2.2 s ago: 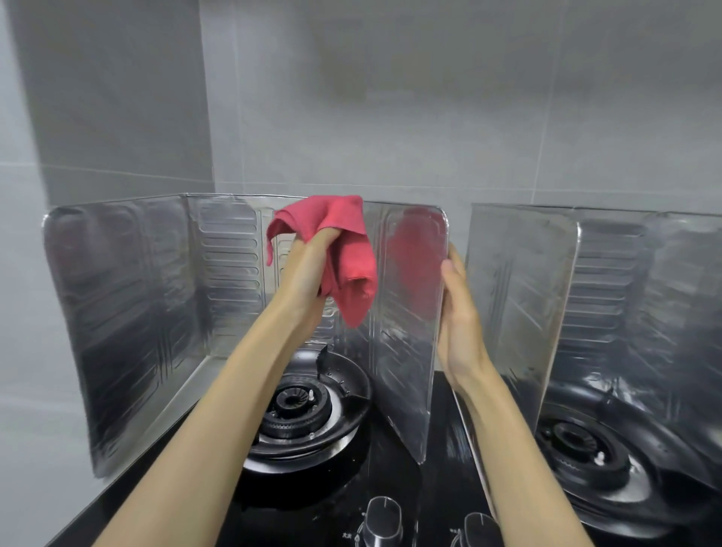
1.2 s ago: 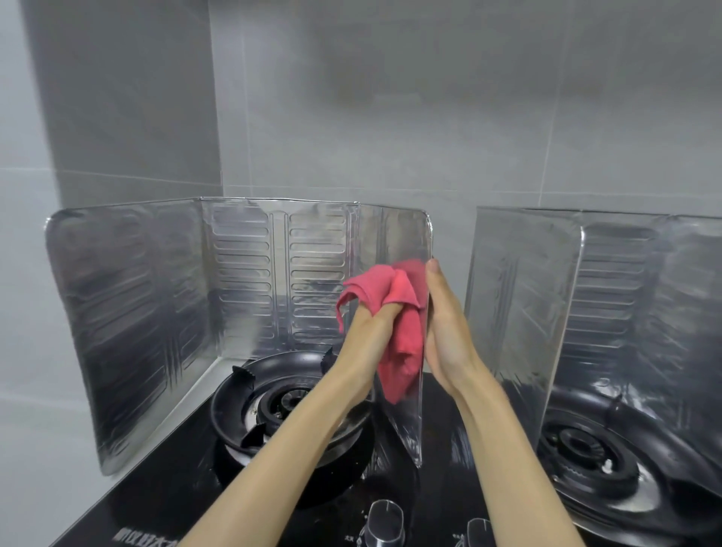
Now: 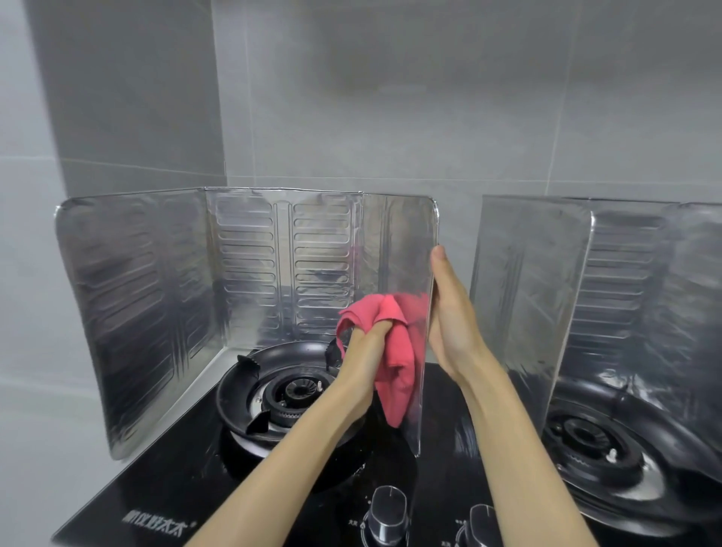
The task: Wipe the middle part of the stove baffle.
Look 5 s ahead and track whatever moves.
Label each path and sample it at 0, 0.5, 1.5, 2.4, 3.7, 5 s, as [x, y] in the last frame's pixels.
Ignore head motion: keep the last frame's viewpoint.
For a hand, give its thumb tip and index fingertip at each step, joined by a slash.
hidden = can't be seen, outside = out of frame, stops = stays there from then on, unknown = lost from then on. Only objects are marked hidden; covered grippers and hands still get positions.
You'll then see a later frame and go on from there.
pink-red cleaning cloth: [393, 344] [388, 238] [385, 307] [381, 341] [384, 338] [325, 282]
folding aluminum foil stove baffle: [284, 271] [288, 266] [295, 267] [295, 268] [308, 266] [223, 239]
left hand: [391, 313]/[390, 315] [396, 202]/[398, 209] [383, 275]/[388, 284] [378, 310]/[388, 327] [385, 311]/[391, 319] [311, 249]/[320, 263]
right hand: [428, 242]/[408, 241] [422, 250]/[389, 242] [430, 241]/[402, 243] [428, 242]/[410, 237] [441, 251]/[431, 233] [440, 224]/[431, 204]

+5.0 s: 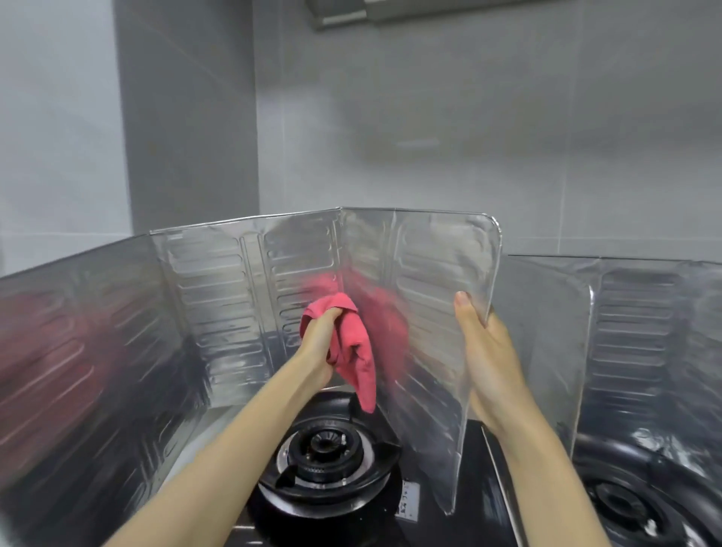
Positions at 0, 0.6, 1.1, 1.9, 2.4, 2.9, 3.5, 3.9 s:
pink-red cleaning cloth: [351, 338] [362, 272] [364, 386] [373, 363] [379, 413] [378, 406] [343, 312] [336, 278]
folding aluminum foil stove baffle: [266, 307] [266, 315] [269, 318] [266, 324] [265, 325] [261, 327] [259, 314] [261, 308]
left hand: [338, 307]/[346, 321] [362, 233]/[352, 241] [363, 355]/[362, 365] [368, 324]/[374, 337] [368, 377]/[384, 391] [369, 364]/[377, 376] [333, 277]/[336, 292] [333, 250]/[337, 250]
right hand: [454, 294]/[446, 273] [439, 296]/[431, 279] [446, 293]/[433, 282] [439, 297]/[433, 286] [435, 298]/[428, 285] [425, 293]/[424, 284] [433, 299]/[429, 290] [435, 299]/[435, 289]

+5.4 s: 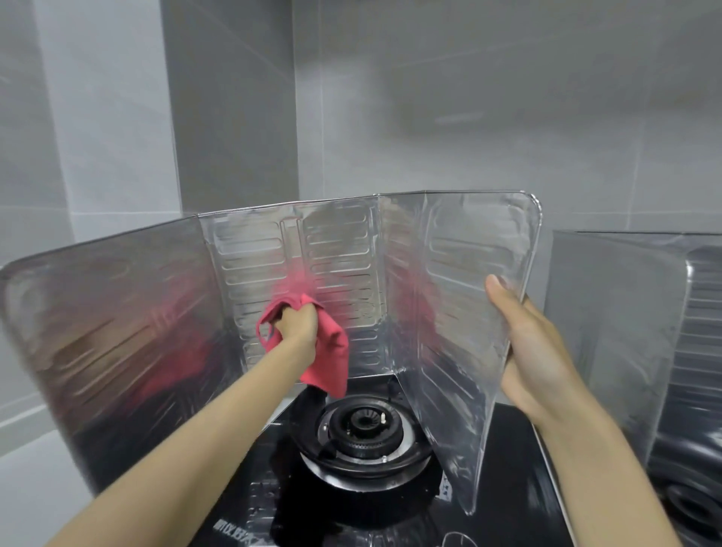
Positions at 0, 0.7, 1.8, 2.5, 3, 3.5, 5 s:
pink-red cleaning cloth: [324, 342] [305, 320] [290, 360] [297, 284] [288, 299] [312, 313] [316, 318]
folding aluminum foil stove baffle: [300, 284] [299, 281] [304, 292] [302, 294] [335, 283] [382, 296] [371, 322]
left hand: [305, 303]/[305, 310] [280, 290]/[288, 297] [260, 335]/[260, 338] [276, 252]/[279, 255] [274, 266]/[283, 262] [298, 277]/[313, 273] [300, 214]/[323, 235]
right hand: [505, 275]/[471, 256] [500, 272]/[474, 256] [488, 272]/[475, 262] [483, 276]/[487, 264] [512, 269]/[512, 253] [517, 277]/[511, 261] [414, 269]/[426, 222]

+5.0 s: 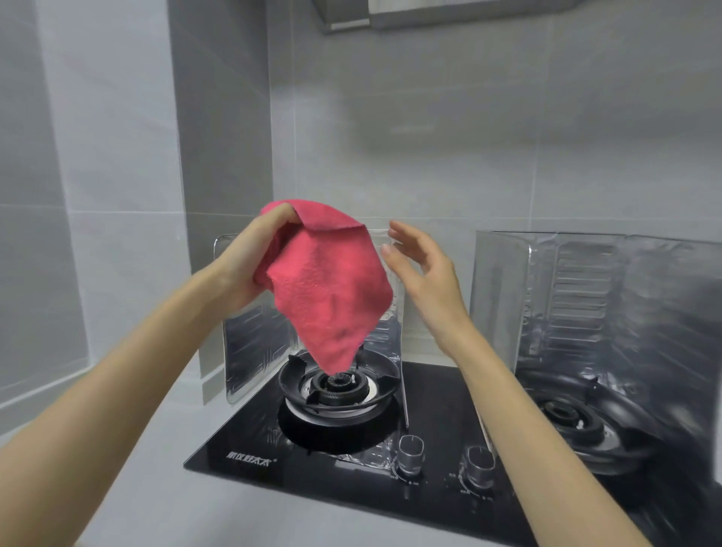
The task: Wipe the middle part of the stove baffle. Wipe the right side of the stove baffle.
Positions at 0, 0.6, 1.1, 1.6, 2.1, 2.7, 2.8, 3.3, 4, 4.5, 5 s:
pink-red cleaning cloth: [324, 276] [326, 322] [421, 317] [458, 316] [444, 329] [405, 312] [402, 322] [409, 337] [415, 385] [418, 401] [413, 294]
folding aluminum foil stove baffle: [338, 293] [338, 293] [338, 293] [338, 293] [369, 290] [374, 291] [374, 290] [374, 290] [375, 293] [376, 292] [365, 288]
left hand: [315, 215]/[329, 228] [327, 232]/[312, 249] [331, 270]/[334, 271] [409, 317]/[391, 291] [401, 314]/[393, 297] [388, 318]/[388, 295] [388, 318]/[392, 294] [396, 321]/[399, 296] stops
right hand: [379, 248]/[386, 222] [352, 284]/[344, 294] [457, 252]/[437, 259] [466, 275]/[458, 287] [453, 287]/[451, 296] [402, 296]/[403, 294] [398, 304]/[397, 302] [406, 300]/[403, 299] [408, 351]/[413, 355] [412, 359]/[412, 360] [411, 255]/[412, 248]

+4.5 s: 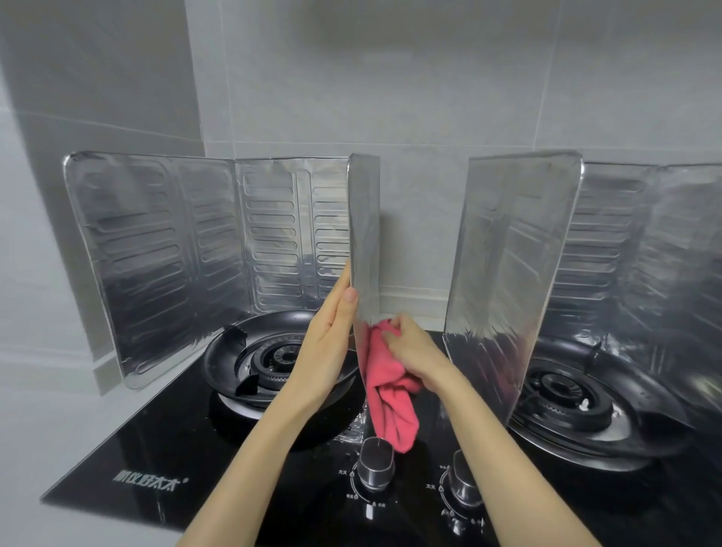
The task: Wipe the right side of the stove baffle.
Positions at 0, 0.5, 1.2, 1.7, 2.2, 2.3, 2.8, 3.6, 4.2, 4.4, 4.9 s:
pink-red cleaning cloth: [389, 381] [385, 243] [375, 205] [383, 207] [383, 313] [384, 330] [388, 335] [376, 190] [386, 196] [385, 223] [383, 323]
folding aluminum foil stove baffle: [305, 237] [297, 234] [295, 233] [293, 231] [293, 233] [291, 233] [292, 233] [288, 225] [289, 221] [290, 223] [293, 226]
left hand: [362, 286]/[365, 250] [360, 284]/[367, 253] [355, 288]/[356, 253] [357, 292]/[360, 255] [357, 294]/[361, 258] [358, 294]/[360, 259] [359, 283]/[353, 237] [358, 229]/[351, 192] [352, 232]/[346, 195] [352, 231]/[353, 201] [349, 230]/[345, 202]
right hand: [382, 328]/[382, 329] [381, 184]/[383, 174] [377, 151]/[377, 140] [387, 164]/[384, 160] [383, 272]/[381, 268] [379, 291]/[379, 287] [394, 298]/[395, 294] [385, 150]/[384, 138] [393, 165]/[390, 156] [390, 193]/[389, 185] [387, 296]/[386, 291]

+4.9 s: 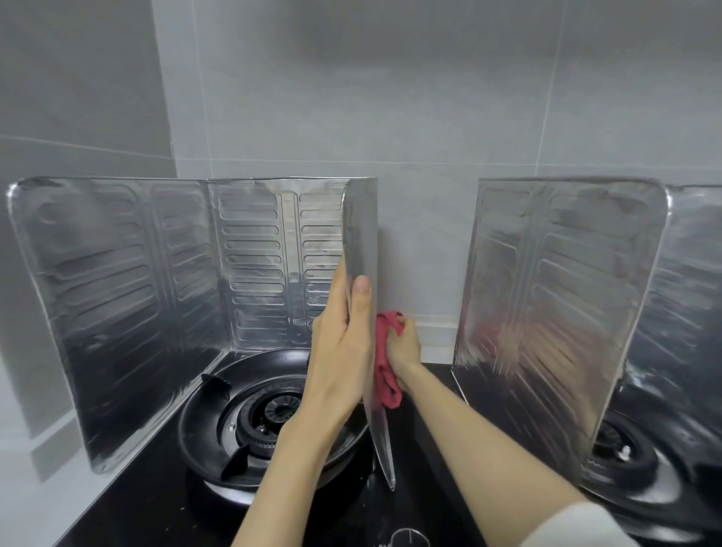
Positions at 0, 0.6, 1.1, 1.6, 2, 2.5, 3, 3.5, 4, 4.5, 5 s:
pink-red cleaning cloth: [386, 359] [391, 277] [387, 285] [387, 387] [393, 292] [380, 354] [394, 432] [418, 384] [458, 327] [464, 391] [432, 381]
folding aluminum foil stove baffle: [292, 266] [296, 266] [296, 269] [290, 270] [288, 272] [288, 275] [289, 277] [280, 294] stops
left hand: [366, 272]/[354, 234] [365, 276]/[357, 236] [362, 275]/[363, 241] [367, 277]/[351, 241] [380, 270]/[368, 241] [355, 271]/[363, 245] [361, 272]/[359, 240] [381, 270]/[369, 225] [355, 306]/[381, 325] [382, 356]/[425, 327] [402, 269]/[444, 262]
right hand: [390, 328]/[388, 322] [399, 235]/[402, 226] [392, 240]/[393, 233] [389, 350]/[392, 344] [392, 243]/[392, 242] [381, 293]/[380, 296] [399, 379]/[399, 377] [426, 323]/[420, 317] [473, 233]/[465, 223] [502, 258]/[498, 236] [663, 226]/[696, 188]

